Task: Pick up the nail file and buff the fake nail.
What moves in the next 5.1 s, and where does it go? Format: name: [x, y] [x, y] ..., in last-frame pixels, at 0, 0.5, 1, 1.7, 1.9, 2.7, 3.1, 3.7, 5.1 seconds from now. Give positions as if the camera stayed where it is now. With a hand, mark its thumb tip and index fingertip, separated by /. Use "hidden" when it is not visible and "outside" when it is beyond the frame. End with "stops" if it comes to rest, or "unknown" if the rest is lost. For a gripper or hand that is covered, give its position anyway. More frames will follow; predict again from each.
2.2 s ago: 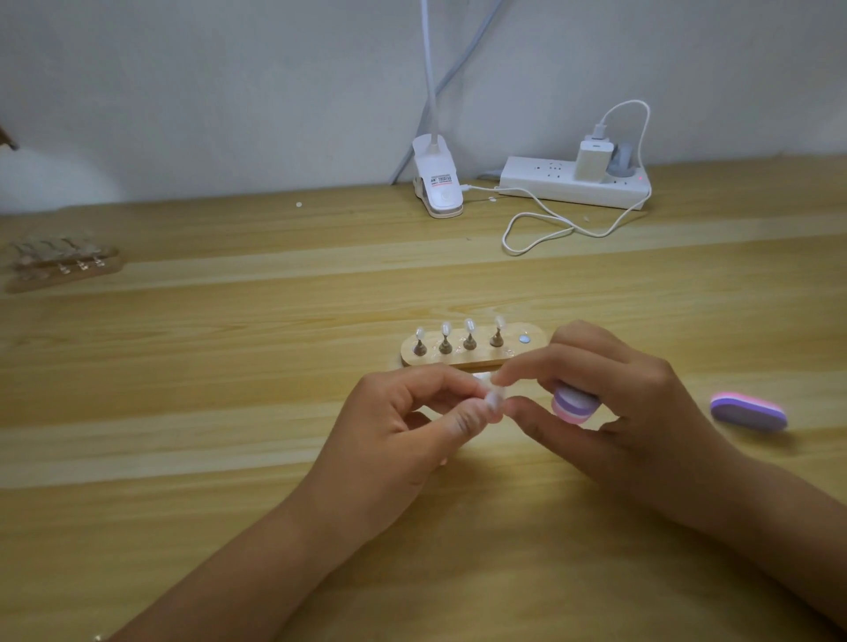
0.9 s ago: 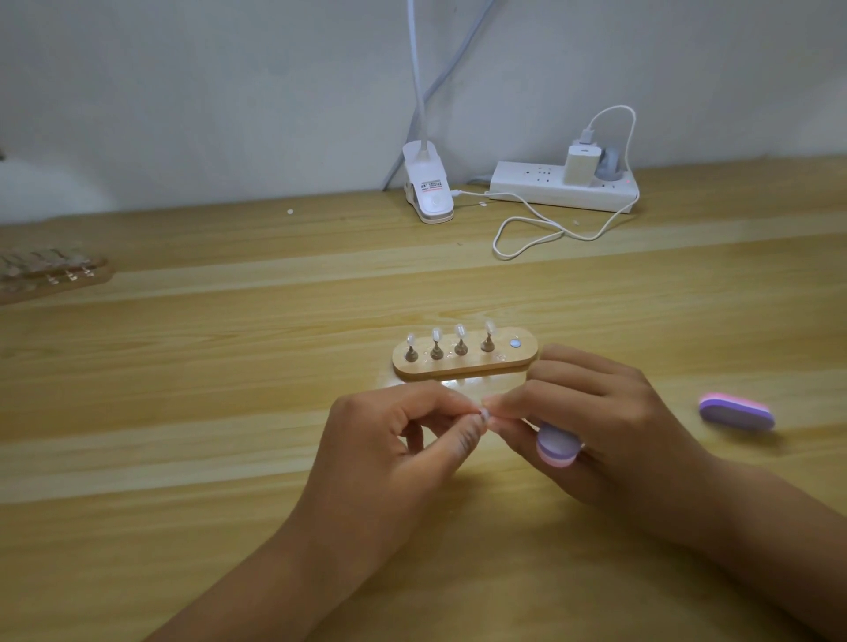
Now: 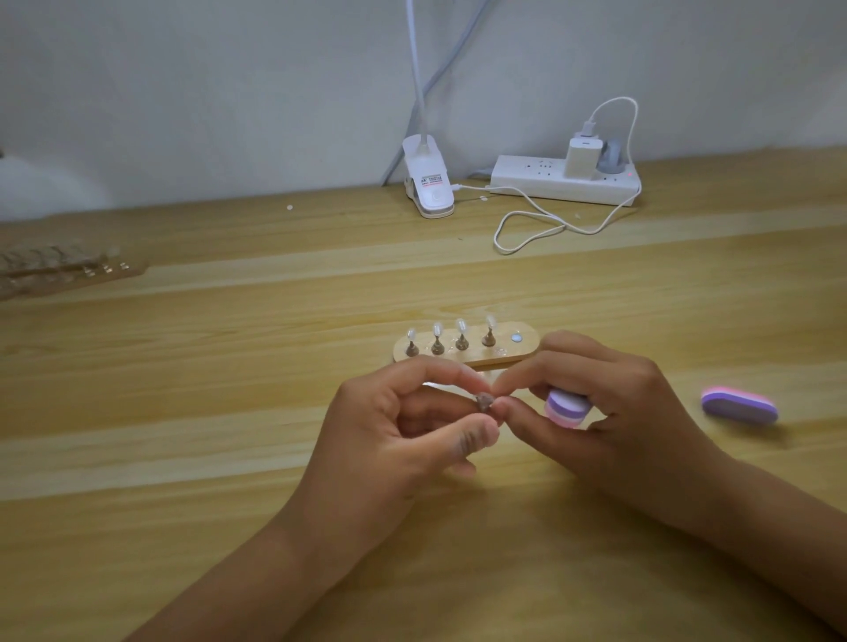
small purple and pink nail buffer: [568, 408] [567, 429] [569, 363] [481, 406] [493, 378] [499, 371] [492, 376] [504, 389] [523, 391]
fake nail on a metal peg: [486, 401] [492, 413] [491, 415] [483, 424] [476, 406] [473, 401] [476, 402] [475, 378] [486, 379]
left hand: [502, 429]/[494, 387] [504, 452]/[501, 388] [505, 447]/[499, 396] [491, 433]/[497, 379] [491, 430]/[484, 383] [491, 428]/[481, 384] [490, 423]/[482, 378] [485, 395]/[487, 373] [477, 376]/[508, 383]
right hand: [496, 405]/[497, 391] [512, 376]/[524, 387] [587, 389]/[541, 354] [500, 394]/[479, 355] [508, 380]/[489, 337] [513, 368]/[495, 336] [506, 370]/[487, 335] [518, 381]/[503, 356] [531, 373]/[525, 334]

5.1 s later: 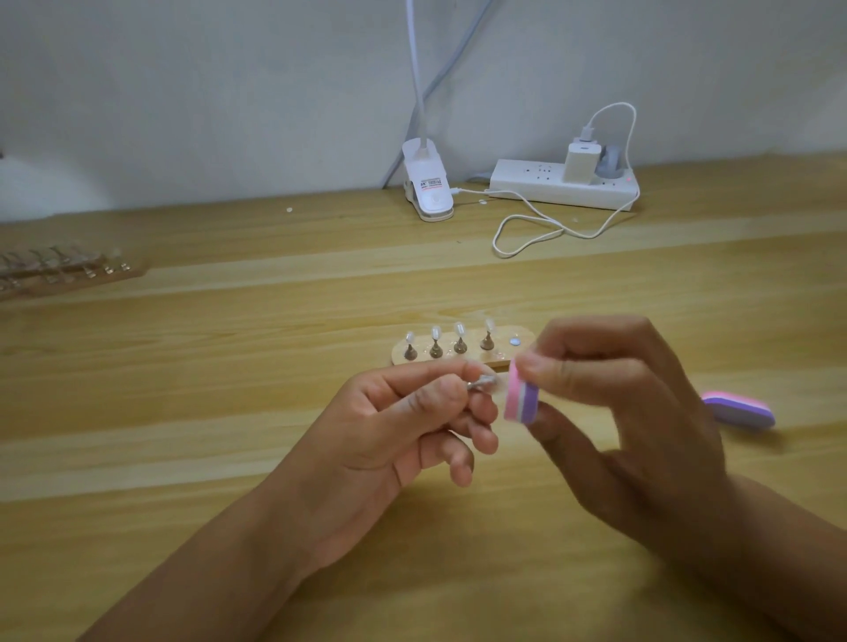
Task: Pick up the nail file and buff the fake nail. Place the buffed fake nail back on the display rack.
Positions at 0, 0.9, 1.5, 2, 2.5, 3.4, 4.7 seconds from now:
small purple and pink nail buffer: [521, 394] [556, 369] [555, 409] [575, 323] [576, 313] [581, 346] [581, 346]
fake nail on a metal peg: [484, 383] [467, 388] [483, 418] [517, 334] [514, 333] [655, 263] hidden
oval wooden nail display rack: [463, 348] [463, 348] [463, 348] [463, 348] [463, 348] [638, 228] outside
left hand: [475, 380]/[506, 386] [461, 405]/[468, 343] [481, 424]/[486, 347] [409, 381]/[401, 330] [414, 379]/[405, 323] [563, 282]/[562, 252] outside
right hand: [529, 377]/[523, 338] [548, 394]/[518, 376] [490, 428]/[479, 397] [520, 335]/[519, 325] [559, 318]/[561, 319] [650, 297]/[647, 270] outside

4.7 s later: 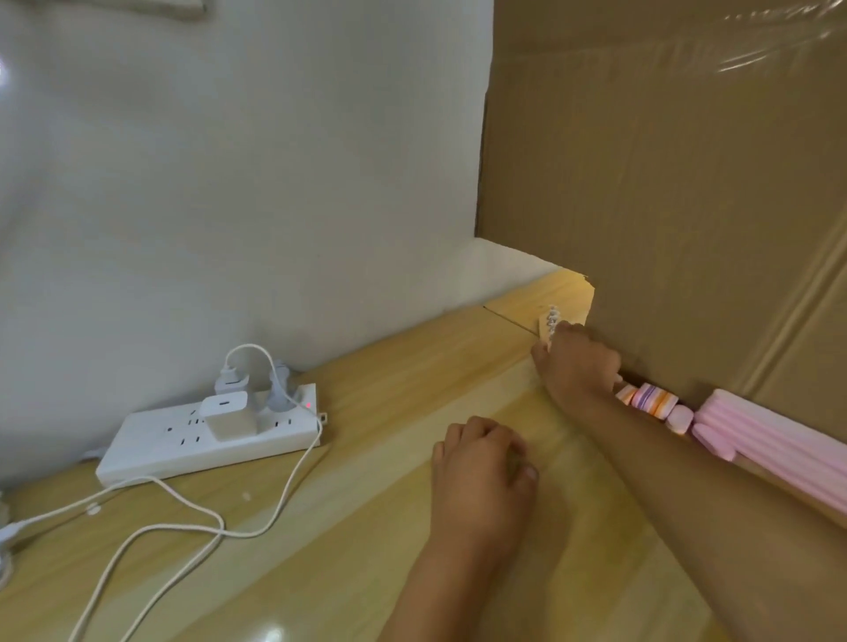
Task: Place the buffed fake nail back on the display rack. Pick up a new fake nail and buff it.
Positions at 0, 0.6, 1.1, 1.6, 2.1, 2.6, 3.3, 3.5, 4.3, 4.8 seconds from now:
oval wooden nail display rack: [548, 328] [557, 320] [519, 368] hidden hidden hidden hidden hidden hidden hidden
left hand: [529, 454]/[530, 436] [494, 457]/[507, 452] outside unknown
right hand: [542, 338]/[559, 341] [547, 361]/[550, 352] [430, 452]/[425, 449] unknown

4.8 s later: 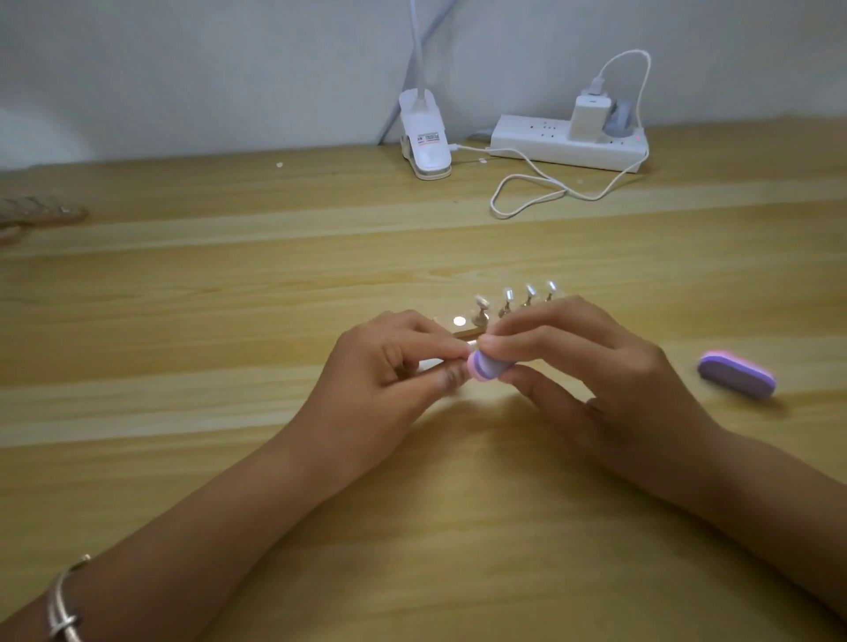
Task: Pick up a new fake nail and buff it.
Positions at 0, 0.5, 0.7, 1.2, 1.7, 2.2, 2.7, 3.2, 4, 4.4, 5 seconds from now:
small purple and pink nail buffer: [488, 364] [477, 372] [492, 353] [500, 354] [491, 367] [484, 372] [504, 346] [502, 350] [486, 372] [497, 354] [499, 357]
left hand: [472, 368]/[487, 351] [473, 372]/[493, 357] [475, 367]/[493, 359] [475, 363]/[493, 359] [469, 358]/[486, 354] [473, 356]/[490, 350] [470, 354]/[485, 370] [473, 353]/[489, 373] [477, 366]/[499, 361] [481, 366]/[502, 360] [474, 363]/[488, 348]
right hand: [513, 363]/[493, 342] [505, 366]/[483, 355] [514, 354]/[498, 341] [515, 355]/[498, 343] [507, 362]/[490, 352] [503, 359]/[488, 352] [515, 349]/[499, 329] [510, 349]/[498, 334] [506, 358]/[484, 341] [523, 346]/[495, 329] [515, 350]/[495, 338]

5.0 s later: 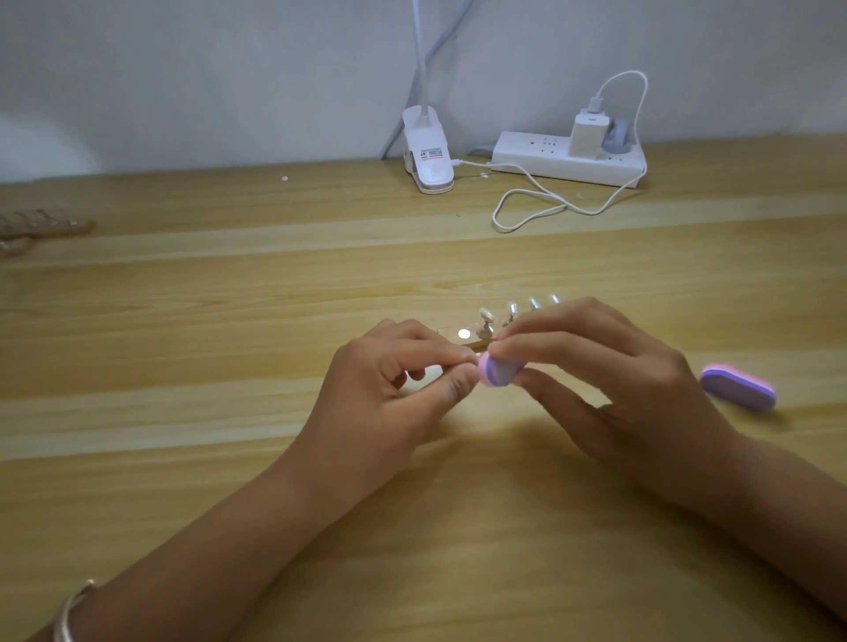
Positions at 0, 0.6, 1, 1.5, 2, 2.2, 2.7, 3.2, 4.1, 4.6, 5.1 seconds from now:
small purple and pink nail buffer: [500, 368] [507, 359] [491, 383] [490, 386] [494, 369] [478, 390] [497, 364] [493, 368] [495, 368] [481, 388] [494, 363]
left hand: [481, 376]/[495, 362] [485, 364]/[496, 374] [490, 359]/[495, 388] [489, 361]/[493, 395] [482, 358]/[485, 401] [479, 359]/[484, 404] [473, 355]/[480, 403] [483, 361]/[497, 396] [479, 365]/[496, 384] [476, 364]/[493, 396] [479, 366]/[495, 395]
right hand: [520, 364]/[501, 352] [524, 359]/[510, 342] [516, 364]/[498, 357] [517, 367]/[499, 360] [525, 357]/[499, 343] [511, 369]/[486, 354] [521, 357]/[503, 344] [524, 349]/[494, 337] [518, 356]/[495, 350] [511, 363]/[485, 362] [523, 350]/[494, 338]

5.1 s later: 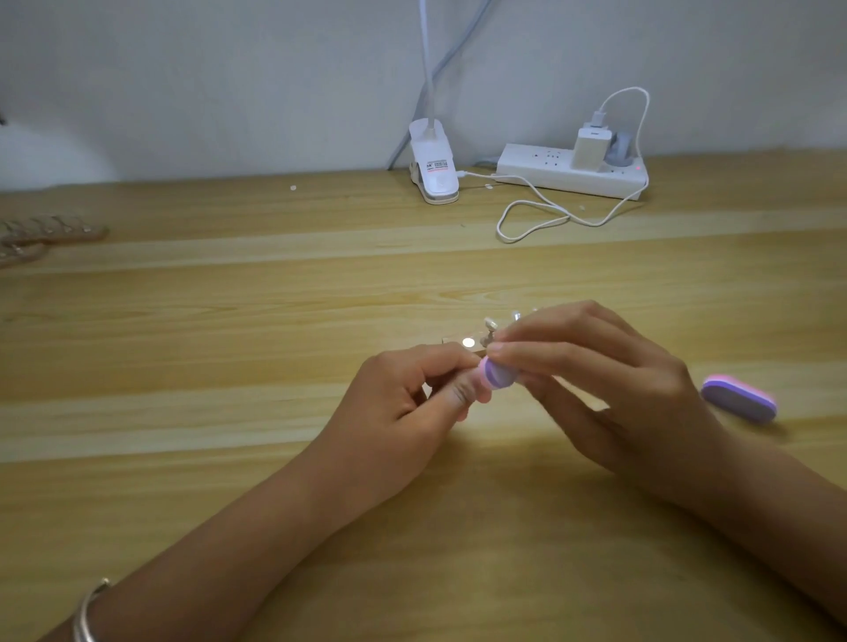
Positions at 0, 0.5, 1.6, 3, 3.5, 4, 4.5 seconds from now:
small purple and pink nail buffer: [498, 372] [492, 387] [551, 327] [482, 405] [493, 389] [503, 380] [479, 410]
left hand: [483, 374]/[499, 403] [476, 375]/[494, 400] [478, 374]/[491, 406] [482, 377]/[487, 366] [501, 395]/[501, 377] [485, 397]/[495, 381] [480, 400]/[490, 379]
right hand: [526, 360]/[498, 347] [526, 370]/[496, 358] [571, 329]/[552, 305] [512, 388]/[487, 380] [518, 374]/[494, 364] [523, 372]/[508, 365] [509, 396]/[489, 395]

